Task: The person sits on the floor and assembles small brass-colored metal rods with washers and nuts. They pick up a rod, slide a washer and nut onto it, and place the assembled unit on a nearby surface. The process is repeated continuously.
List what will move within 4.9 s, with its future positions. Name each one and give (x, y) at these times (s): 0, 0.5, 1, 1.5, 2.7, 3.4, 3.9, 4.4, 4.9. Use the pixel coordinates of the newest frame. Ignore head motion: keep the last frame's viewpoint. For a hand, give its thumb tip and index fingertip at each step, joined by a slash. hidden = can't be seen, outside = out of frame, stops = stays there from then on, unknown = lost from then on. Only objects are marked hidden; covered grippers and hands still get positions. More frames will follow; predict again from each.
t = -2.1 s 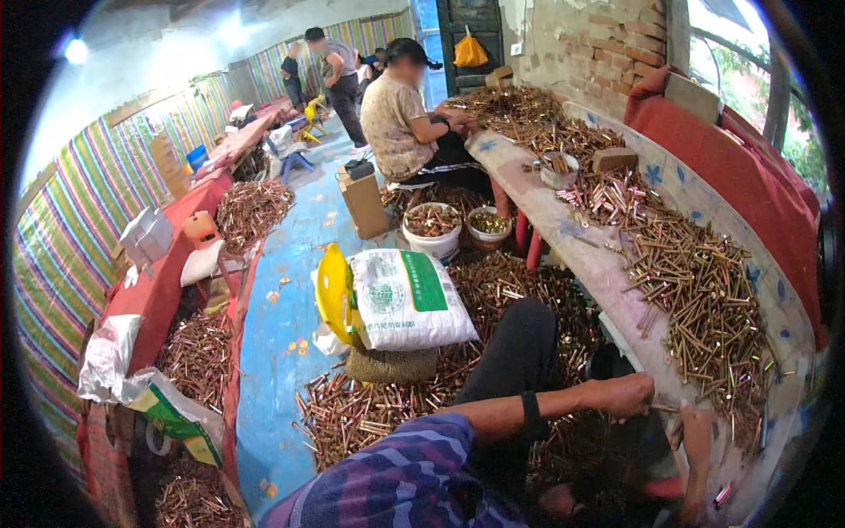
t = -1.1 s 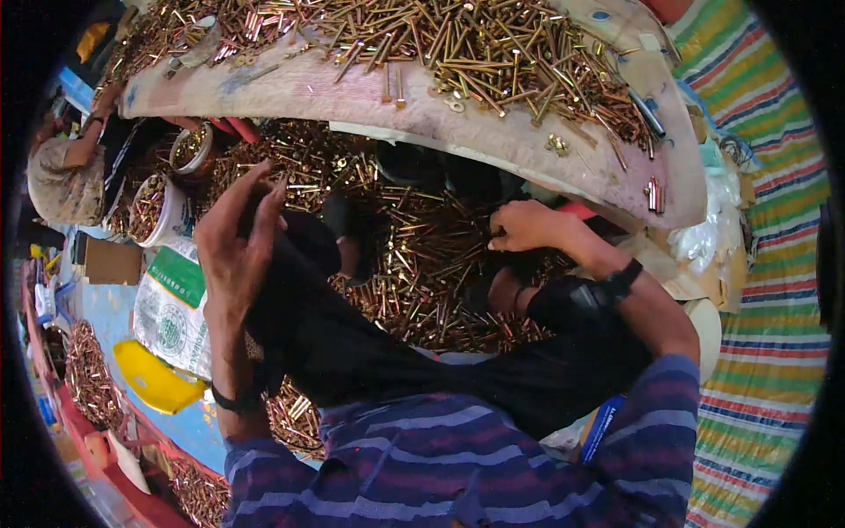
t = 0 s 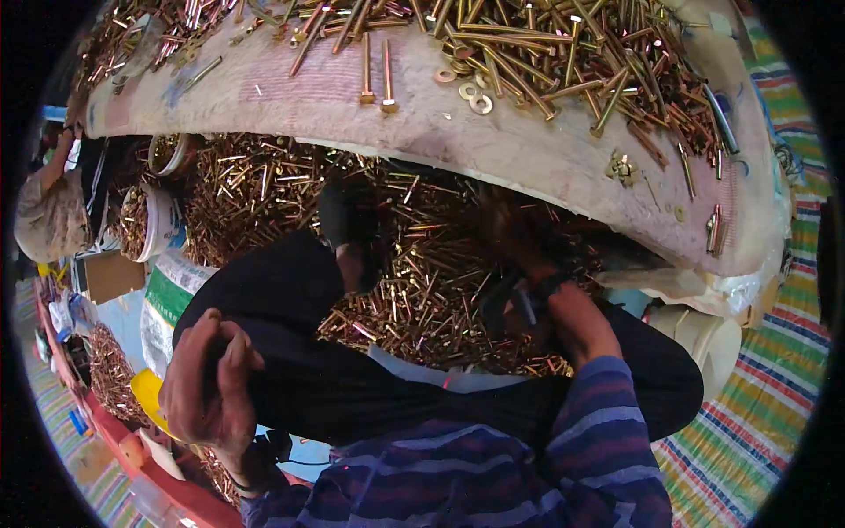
left hand: (224, 342)/(206, 307) (236, 339)/(219, 302) (226, 342)/(206, 307) (228, 348)/(210, 314) (214, 369)/(193, 345) (210, 356)/(196, 321) (219, 339)/(204, 312) (211, 344)/(193, 312) (222, 347)/(204, 322)
right hand: (483, 214)/(482, 189) (457, 233)/(453, 210) (442, 222)/(446, 186) (429, 235)/(439, 197) (469, 302)/(469, 291) (459, 269)/(458, 253) (469, 285)/(467, 269) (481, 302)/(483, 294) (472, 224)/(475, 213)

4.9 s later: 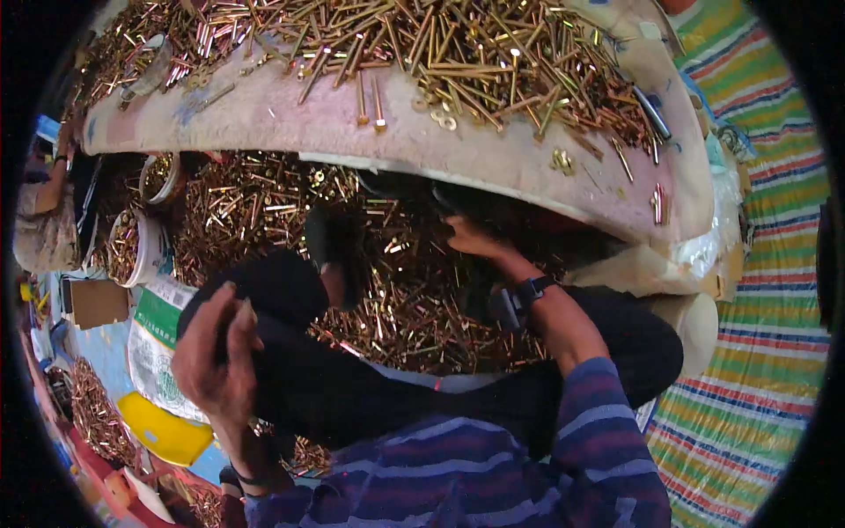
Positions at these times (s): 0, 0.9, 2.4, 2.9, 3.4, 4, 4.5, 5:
handful of brass nuts: hidden hidden hidden hidden (477, 250) (556, 150) (559, 154) (574, 160)
left hand: (239, 312)/(226, 287) (245, 313)/(225, 312) (272, 283)/(255, 264) (271, 284)/(258, 250) (303, 262)/(289, 236) (495, 211)/(486, 192) (508, 208)/(497, 200) (492, 202)/(489, 193)
right hand: (444, 242)/(446, 232) (480, 239)/(483, 228) (480, 249)/(483, 243) (479, 242)/(481, 238) (462, 232)/(463, 248) (555, 130)/(562, 130) (555, 159)/(565, 149) (576, 178)/(590, 161)

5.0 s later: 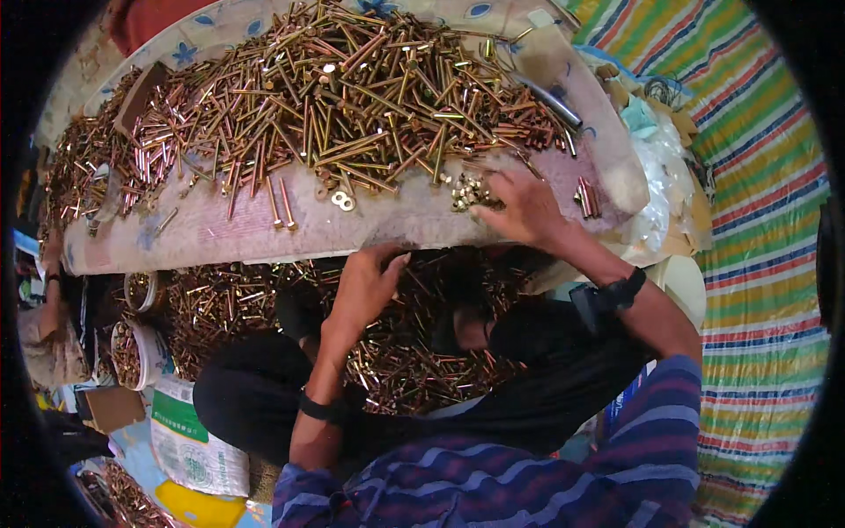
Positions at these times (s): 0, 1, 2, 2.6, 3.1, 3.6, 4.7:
long brass bolt: (440, 156) (441, 156) (384, 222) (381, 223) (289, 211) (316, 224) (379, 243)
flat brass washer: (346, 203) (346, 203) (346, 203) (346, 203) (339, 198) (357, 206) (385, 217)
left hand: (406, 260)/(406, 250) (392, 257)/(391, 253) (386, 256)/(392, 266) (387, 253)/(395, 254) (318, 231)/(329, 234) (337, 245)/(345, 252) (379, 268)/(386, 263)
right hand: (483, 209)/(494, 187) (440, 164)/(458, 170) (495, 172)/(491, 160) (488, 170)/(489, 156) (370, 220)/(362, 210) (373, 222)/(373, 207) (389, 212)/(387, 212)

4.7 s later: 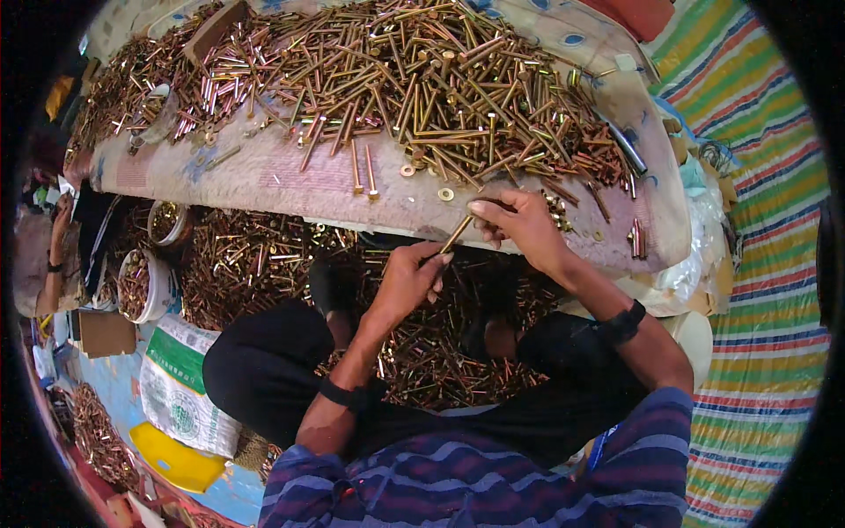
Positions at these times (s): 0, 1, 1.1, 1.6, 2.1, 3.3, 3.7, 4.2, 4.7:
long brass bolt: (457, 234) (451, 226) (452, 228) (460, 232) (463, 238) (469, 250) (466, 246) (473, 252) (471, 258)
flat brass washer: (473, 210) (445, 245) (446, 247) (453, 251) (451, 254) (455, 266) hidden hidden hidden
brass sleeve tube: hidden (556, 188) (556, 189) (561, 178) (507, 217) (473, 246) (468, 243) (477, 248) (475, 256)
small brass nut: hidden hidden hidden hidden hidden hidden (517, 211) (499, 237) (496, 248)
left hand: (447, 257)/(452, 254) (447, 255)/(450, 261) (448, 255)/(452, 260) (452, 259)/(456, 266) (449, 262)/(454, 263) (454, 271)/(459, 267) (448, 267)/(456, 262) (450, 270)/(458, 265) (446, 275)/(455, 266)
right hand: (476, 207)/(470, 206) (565, 197)/(565, 187) (572, 198)/(575, 187) (581, 195)/(582, 189) (543, 219)/(536, 211) (522, 197)/(533, 194) (520, 214)/(524, 205) (507, 245)/(505, 231) (504, 247)/(514, 248)

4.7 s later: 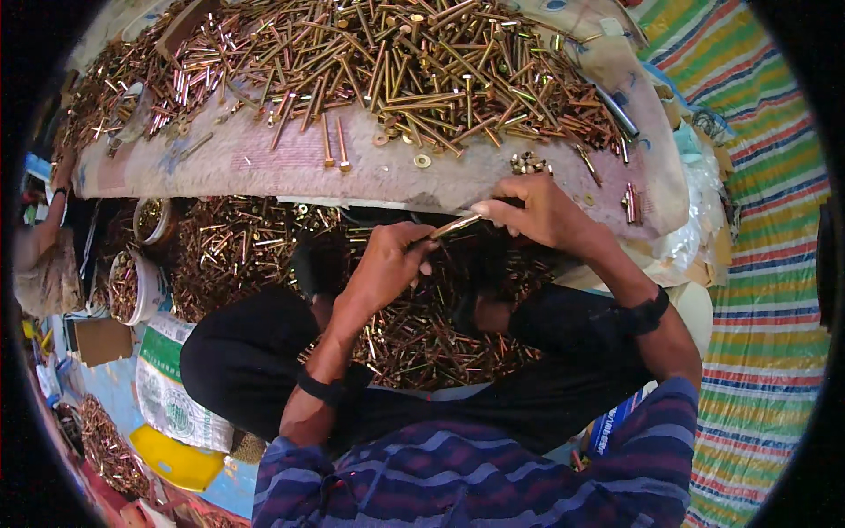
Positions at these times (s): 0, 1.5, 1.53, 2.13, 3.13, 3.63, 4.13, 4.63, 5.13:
long brass bolt: (453, 227) (459, 250) (460, 248) hidden hidden hidden hidden hidden hidden
long brass bolt: (438, 139) (438, 139) (438, 139) (445, 148) (376, 193) (414, 204) (439, 219) (451, 219) (453, 219)
flat brass washer: (421, 161) (421, 161) (421, 161) (421, 161) (421, 164) (444, 174) (457, 196) (450, 230) (440, 239)
brass sleeve tube: (457, 224) (463, 246) (464, 242) hidden hidden hidden hidden hidden hidden
left hand: (427, 247)/(437, 237) (436, 262)/(433, 250) (436, 263)/(431, 250) (427, 232)/(426, 235) (401, 204)/(412, 222) (427, 233)/(426, 247) (428, 243)/(434, 241) (440, 246)/(439, 242) (438, 246)/(442, 251)
right hand: (486, 213)/(498, 214) (468, 219)/(503, 246) (468, 218)/(500, 243) (468, 168)/(482, 166) (429, 170)/(438, 160) (447, 183)/(449, 180) (461, 196)/(450, 197) (452, 230)/(453, 234) (591, 170)/(594, 167)

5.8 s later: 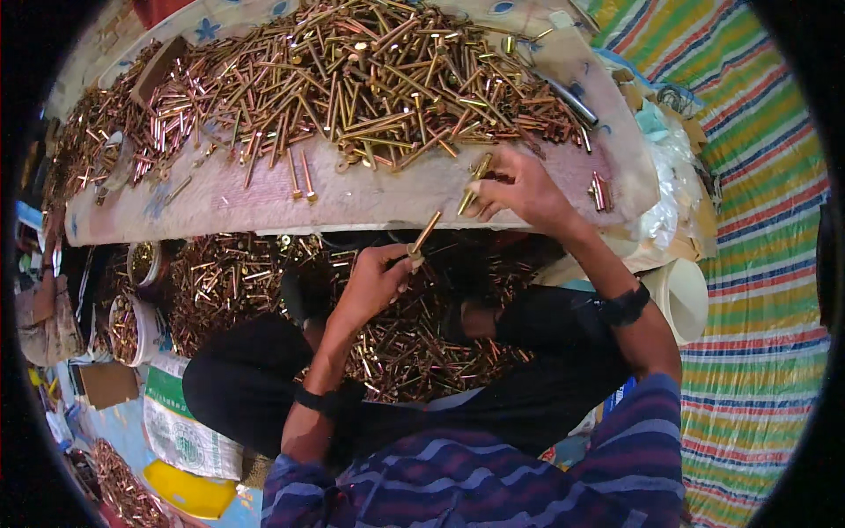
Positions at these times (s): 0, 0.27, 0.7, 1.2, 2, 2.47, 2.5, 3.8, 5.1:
brass sleeve tube: (474, 185) (459, 193) (462, 192) (462, 196) (452, 202) (428, 230) (430, 229) (418, 236) (418, 233)
left hand: (415, 261)/(420, 258) (411, 259)/(417, 256) (405, 265)/(412, 256) (403, 261)/(405, 249) (400, 269)/(405, 256) (411, 264)/(418, 255) (409, 265)/(417, 257) (405, 264)/(409, 260) (403, 263)/(409, 259)
right hand: (476, 188)/(473, 174) (461, 194)/(459, 182) (463, 196)/(462, 184) (463, 198)/(462, 185) (449, 207)/(454, 200) (418, 250)/(425, 245) (420, 250)/(424, 245) (512, 196)/(522, 190) (521, 195)/(524, 186)

